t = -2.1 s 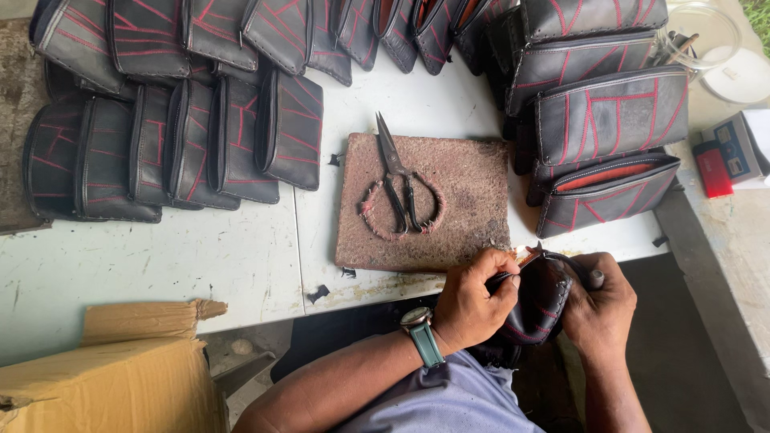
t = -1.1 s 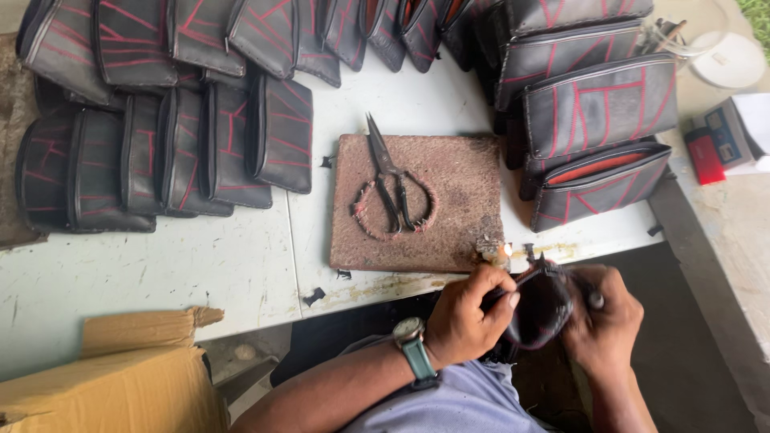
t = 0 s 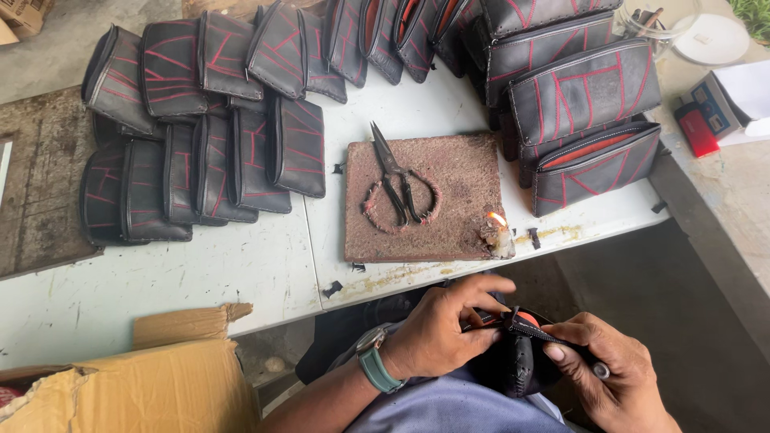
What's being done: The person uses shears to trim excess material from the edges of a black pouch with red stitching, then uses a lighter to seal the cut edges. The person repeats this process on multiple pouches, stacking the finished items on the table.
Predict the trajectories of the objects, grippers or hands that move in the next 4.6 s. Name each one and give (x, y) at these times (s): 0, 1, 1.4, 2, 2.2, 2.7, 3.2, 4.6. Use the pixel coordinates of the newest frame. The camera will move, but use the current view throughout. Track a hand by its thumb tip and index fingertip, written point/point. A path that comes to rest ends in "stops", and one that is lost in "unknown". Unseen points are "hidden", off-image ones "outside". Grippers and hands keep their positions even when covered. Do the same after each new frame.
black pouch with red stitching and orange lining: (520, 351) (505, 377) (526, 356) (504, 340) (510, 342) (493, 351) (495, 342) (500, 334)
small dark metal-ended hand tool: (592, 363) (584, 303) (610, 320) (582, 307) (584, 297) (541, 322) (556, 329) (561, 386)
left hand: (501, 337)/(513, 293) (418, 369)/(471, 346) (505, 343)/(504, 327) (499, 327)/(497, 320) (513, 296)/(521, 301) (490, 356)/(483, 347) (468, 339)/(463, 325) (492, 347)/(496, 348)
right hand: (550, 351)/(548, 338) (557, 346)/(562, 338) (585, 361)/(568, 345) (543, 330)/(545, 331) (556, 325)/(551, 327) (514, 358)/(508, 335) (517, 358)/(528, 334) (535, 363)/(544, 352)

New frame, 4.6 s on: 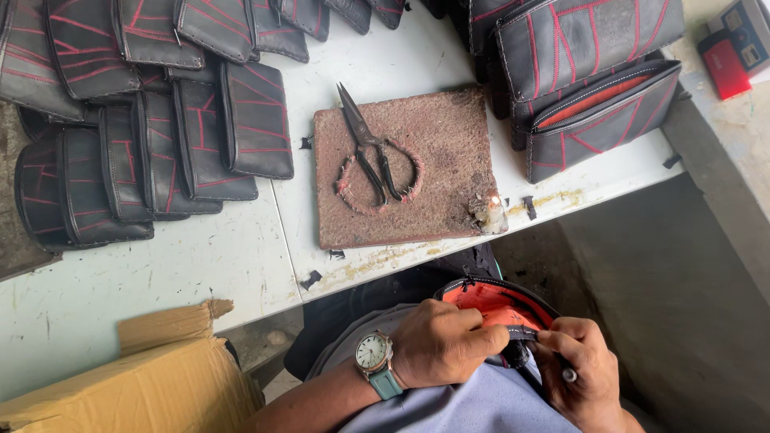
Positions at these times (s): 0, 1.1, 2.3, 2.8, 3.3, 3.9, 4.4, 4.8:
black pouch with red stitching and orange lining: (499, 319) (499, 315) (489, 314) (495, 320) (497, 308) (488, 315) (489, 302) (492, 309)
small dark metal-ended hand tool: (564, 367) (597, 336) (566, 338) (554, 330) (614, 310) (562, 321) (576, 331) (565, 327)
left hand: (491, 339)/(496, 342) (498, 367)/(503, 368) (498, 356)/(498, 361) (502, 360)/(495, 369) (495, 356)/(503, 356) (498, 353)/(497, 359) (490, 347)/(491, 353) (491, 349)/(492, 354)
right hand: (537, 342)/(547, 333) (562, 341)/(552, 324) (542, 378)/(517, 339) (529, 358)/(547, 351) (578, 320)/(557, 302) (532, 355)/(519, 338) (536, 348)/(521, 321) (532, 346)/(519, 334)

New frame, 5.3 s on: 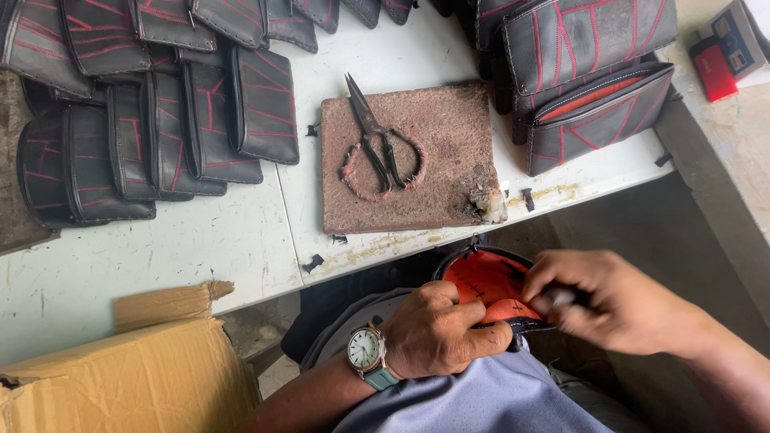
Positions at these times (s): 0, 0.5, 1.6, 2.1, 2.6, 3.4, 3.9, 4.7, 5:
black pouch with red stitching and orange lining: (491, 293) (486, 288) (506, 244) (502, 275) (502, 293) (537, 282) (515, 243) (510, 231) (510, 230)
small dark metal-ended hand tool: (561, 297) (559, 312) (609, 245) (586, 283) (554, 289) (602, 253) (575, 205) (562, 185) (560, 184)
left hand: (492, 328)/(494, 338) (498, 327)/(496, 333) (500, 271)/(501, 267) (504, 307)/(503, 307) (505, 325)/(514, 328) (508, 271)/(510, 264) (487, 230)/(486, 224) (483, 218)/(478, 214) (483, 217)/(480, 212)
right hand: (556, 312)/(538, 297) (544, 321)/(520, 308) (558, 267)/(563, 243) (551, 298)/(545, 283) (537, 307)/(540, 298) (564, 280)/(568, 259) (529, 222)/(542, 208) (525, 205)/(532, 190) (522, 205)/(534, 189)

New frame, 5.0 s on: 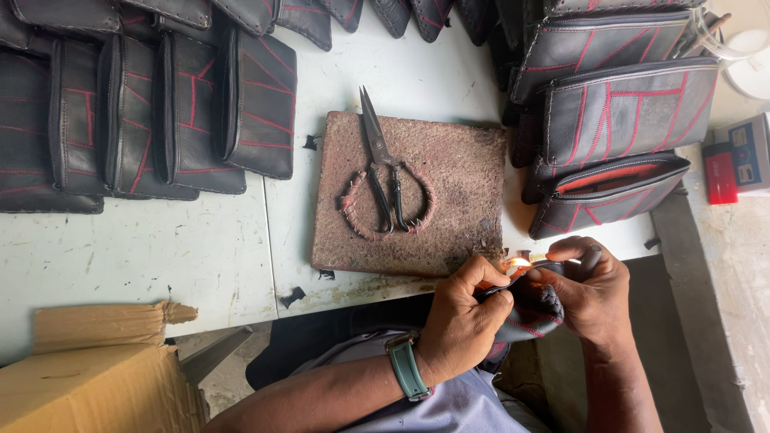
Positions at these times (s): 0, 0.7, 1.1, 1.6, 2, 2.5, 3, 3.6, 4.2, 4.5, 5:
black pouch with red stitching and orange lining: (527, 306) (532, 323) (499, 360) (528, 392) (588, 375) (578, 376) (489, 348) (459, 353) (444, 334) (442, 338) (444, 349)
small dark metal-ended hand tool: (584, 262) (595, 268) outside outside outside outside (579, 425) (540, 408) (532, 381) (523, 398) (514, 377)
left hand: (508, 295)/(505, 288) (513, 313)/(508, 309) outside outside outside outside (448, 411)/outside (431, 401)/(441, 421) (426, 390)/(432, 409) (421, 380)/(430, 398) (433, 398)/(446, 408)
right hand: (538, 273)/(553, 258) (560, 280)/(573, 257) outside/(667, 422) outside/(618, 428) outside outside/(617, 420) (519, 423)/(522, 381) (500, 414)/(502, 407) (485, 387)/(490, 363) (488, 400)/(474, 392) (480, 392)/(473, 361)

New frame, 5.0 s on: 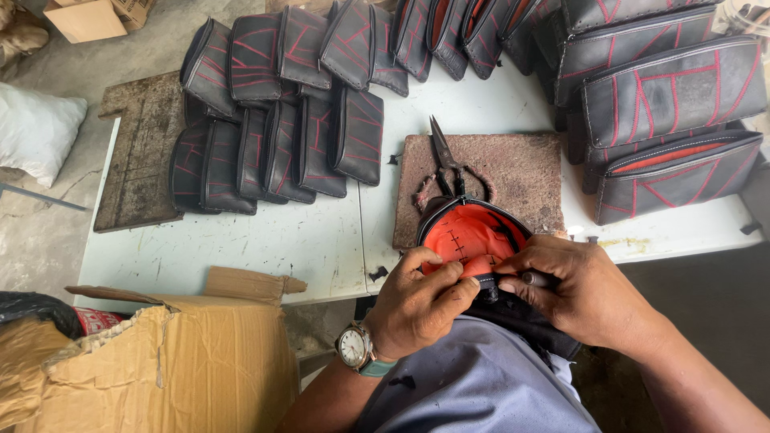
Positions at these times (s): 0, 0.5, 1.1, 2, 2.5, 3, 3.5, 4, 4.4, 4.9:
black pouch with red stitching and orange lining: (475, 253) (507, 294) (526, 331) (581, 284) (583, 269) (590, 263) (588, 258) (587, 258) (588, 258) (602, 286)
small dark metal-ended hand tool: (534, 279) (633, 279) (581, 339) (645, 298) (644, 282) (659, 270) (648, 258) (648, 258) (649, 259) (747, 263)
left hand: (469, 287)/(474, 283) (475, 310)/(484, 304) (498, 322)/(496, 304) (555, 262)/(556, 259) (551, 246)/(547, 249) (559, 254)/(553, 254) (559, 264)/(552, 262) (558, 264)/(551, 261) (559, 263)/(553, 261) (562, 271)/(557, 272)
right hand: (508, 292)/(500, 268) (589, 341)/(563, 267) (563, 363)/(568, 344) (602, 285)/(615, 282) (601, 274)/(612, 269) (618, 259)/(639, 257) (619, 247)/(631, 237) (616, 247)/(630, 239) (619, 248)/(631, 243) (692, 296)/(732, 249)

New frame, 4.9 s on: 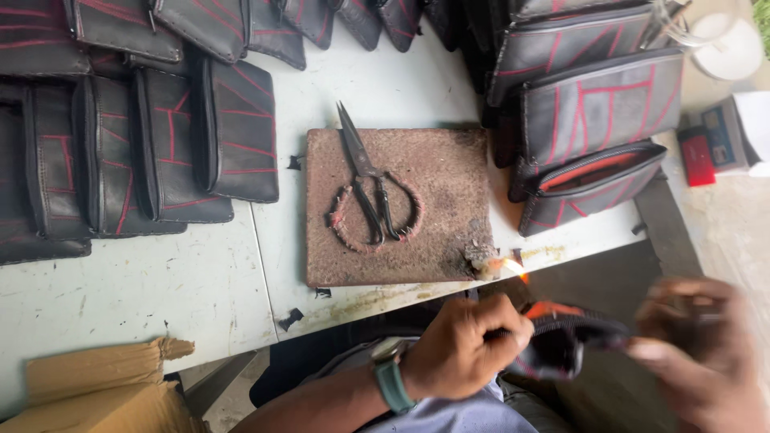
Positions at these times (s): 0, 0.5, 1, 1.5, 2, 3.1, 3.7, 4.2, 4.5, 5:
black pouch with red stitching and orange lining: (559, 340) (546, 383) (496, 364) (498, 346) (503, 382) outside (425, 330) (431, 297) (448, 304) (457, 309)
small dark metal-ended hand tool: (692, 315) outside (653, 396) (627, 424) outside outside (537, 369) (509, 322) (532, 332) (548, 342)
left hand: (528, 341)/(520, 338) outside (495, 416)/(491, 413) (495, 408)/(486, 412) (482, 431)/outside outside/(433, 405) (408, 349)/(421, 329) (377, 293)/(394, 261) (386, 304)/(400, 263) (421, 348)/(407, 269)
right hand: (635, 343)/(677, 295) outside (593, 394)/(619, 386) (510, 377)/(524, 363) (533, 416)/(554, 402) outside (439, 266)/(410, 263) (459, 341)/(466, 280) (477, 338)/(488, 285) (488, 342)/(504, 291)

